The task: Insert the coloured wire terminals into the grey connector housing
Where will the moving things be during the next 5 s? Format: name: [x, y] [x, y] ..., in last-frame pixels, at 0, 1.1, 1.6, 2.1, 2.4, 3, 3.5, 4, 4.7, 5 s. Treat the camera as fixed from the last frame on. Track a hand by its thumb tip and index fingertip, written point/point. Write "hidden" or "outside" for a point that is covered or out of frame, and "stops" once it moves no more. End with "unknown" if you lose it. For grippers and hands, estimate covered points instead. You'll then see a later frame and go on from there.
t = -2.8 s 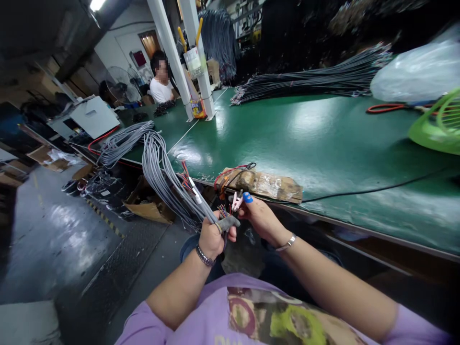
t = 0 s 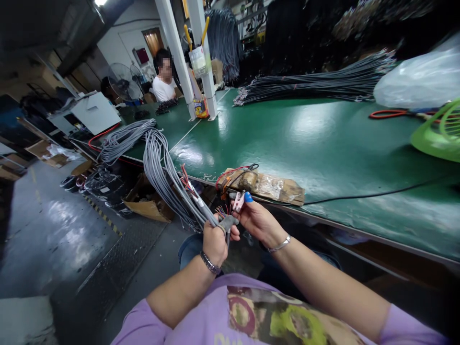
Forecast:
bunch of grey cables with coloured wire ends: [203, 208] [193, 219] [203, 223] [198, 228] [209, 239] [182, 262] [202, 229] [217, 226] [214, 229] [206, 227]
left hand: [233, 216]/[232, 223] [218, 224]/[229, 229] [220, 231]/[230, 238] [219, 240]/[227, 246] [229, 254]/[235, 259] [198, 251]/[213, 249] [222, 233]/[230, 234] [241, 233]/[242, 236] [236, 237]/[234, 248] [231, 232]/[231, 243]
right hand: [242, 192]/[238, 198] [253, 218]/[248, 221] unknown

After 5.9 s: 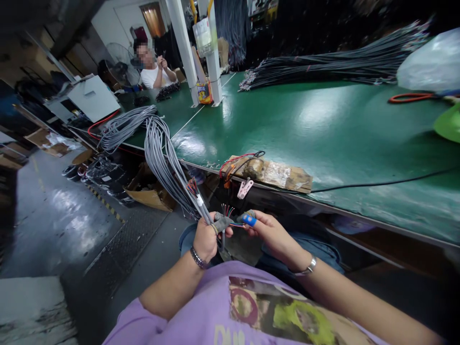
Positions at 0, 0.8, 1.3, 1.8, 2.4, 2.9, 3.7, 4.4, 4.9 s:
bunch of grey cables with coloured wire ends: [203, 209] [211, 191] [217, 189] [216, 198] [213, 196] [215, 197] [214, 197] [218, 198] [218, 198]
left hand: [230, 218]/[226, 225] [238, 210]/[234, 215] [240, 208]/[237, 213] [246, 215]/[238, 222] [243, 208]/[237, 215] [242, 207]/[239, 215] [242, 210]/[238, 219] [243, 207]/[240, 216] [243, 205]/[239, 215]
right hand: [242, 218]/[243, 226] [249, 180]/[239, 188] [250, 176]/[243, 185] [252, 180]/[242, 189] [253, 181]/[239, 191] [249, 179]/[241, 188] [252, 178]/[241, 188] [253, 180]/[241, 192] [250, 178]/[241, 188]

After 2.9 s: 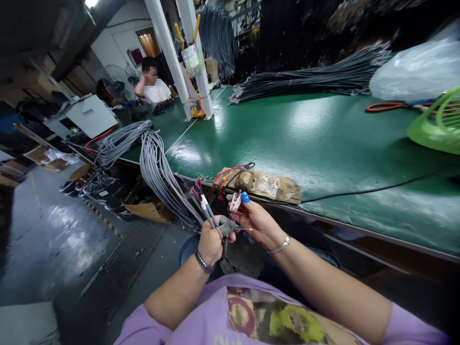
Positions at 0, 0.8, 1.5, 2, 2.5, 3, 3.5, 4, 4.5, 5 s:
bunch of grey cables with coloured wire ends: [208, 212] [207, 212] [211, 212] [211, 212] [204, 214] [207, 211] [206, 212] [205, 217] [198, 216] [205, 212]
right hand: [240, 192]/[233, 201] [242, 191]/[233, 201] [244, 194]/[233, 205] [241, 191]/[233, 201] [239, 197]/[233, 203] [239, 193]/[233, 200] [244, 190]/[234, 200] [232, 219]/[234, 221] [244, 195]/[235, 204] [240, 191]/[235, 199]

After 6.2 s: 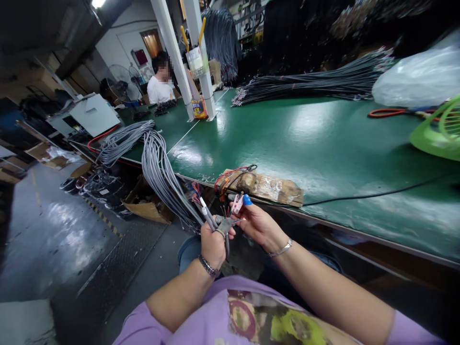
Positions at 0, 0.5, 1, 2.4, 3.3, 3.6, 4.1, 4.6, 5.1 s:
bunch of grey cables with coloured wire ends: [207, 213] [211, 214] [208, 214] [226, 231] [205, 222] [200, 220] [203, 222] [204, 222] [198, 221]
left hand: [231, 218]/[229, 227] [233, 218]/[231, 227] [232, 220]/[230, 228] [245, 243]/[240, 250] [230, 229]/[231, 237] [227, 226]/[227, 233] [229, 227]/[230, 235] [228, 228]/[228, 236] [224, 225]/[225, 231]
right hand: [242, 195]/[236, 203] [244, 195]/[237, 204] [246, 194]/[237, 203] [228, 232]/[233, 234] [229, 224]/[234, 231] [229, 224]/[235, 229] [228, 224]/[229, 227] [227, 222]/[231, 228] [232, 219]/[234, 226]

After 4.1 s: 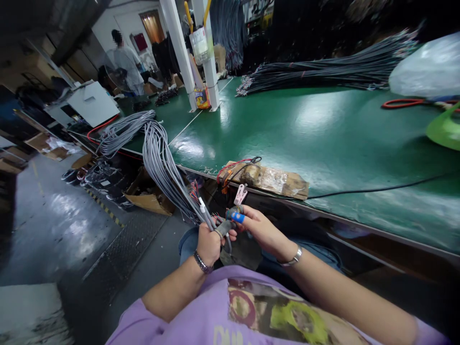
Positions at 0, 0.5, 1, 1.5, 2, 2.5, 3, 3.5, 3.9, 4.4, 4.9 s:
bunch of grey cables with coloured wire ends: [206, 214] [206, 213] [200, 212] [200, 211] [199, 212] [200, 212] [200, 212] [197, 212] [197, 211] [203, 200] [210, 202]
left hand: [231, 219]/[232, 227] [230, 219]/[230, 227] [227, 217]/[227, 223] [227, 216]/[227, 224] [226, 215]/[227, 221] [226, 216]/[226, 223] [227, 216]/[227, 222] [224, 215]/[224, 221] [224, 214]/[225, 221] [236, 210]/[235, 216] [241, 213]/[240, 220]
right hand: [231, 215]/[232, 219] [230, 213]/[233, 220] [235, 211]/[236, 218] [232, 216]/[237, 221] [234, 218]/[236, 221] [234, 213]/[238, 219] [235, 212]/[239, 218] [234, 215]/[239, 222] [244, 206]/[243, 214] [244, 190]/[240, 201] [249, 182]/[237, 193]

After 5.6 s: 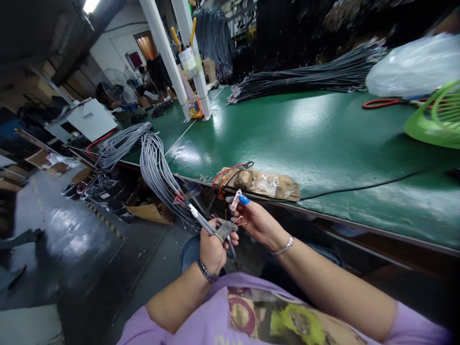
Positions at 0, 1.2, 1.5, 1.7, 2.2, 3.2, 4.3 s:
right hand: [239, 196]/[234, 203] [239, 194]/[232, 201] [238, 190]/[231, 198] [240, 190]/[232, 198] [239, 194]/[232, 201] [234, 213]/[233, 218] [229, 221]/[235, 225]

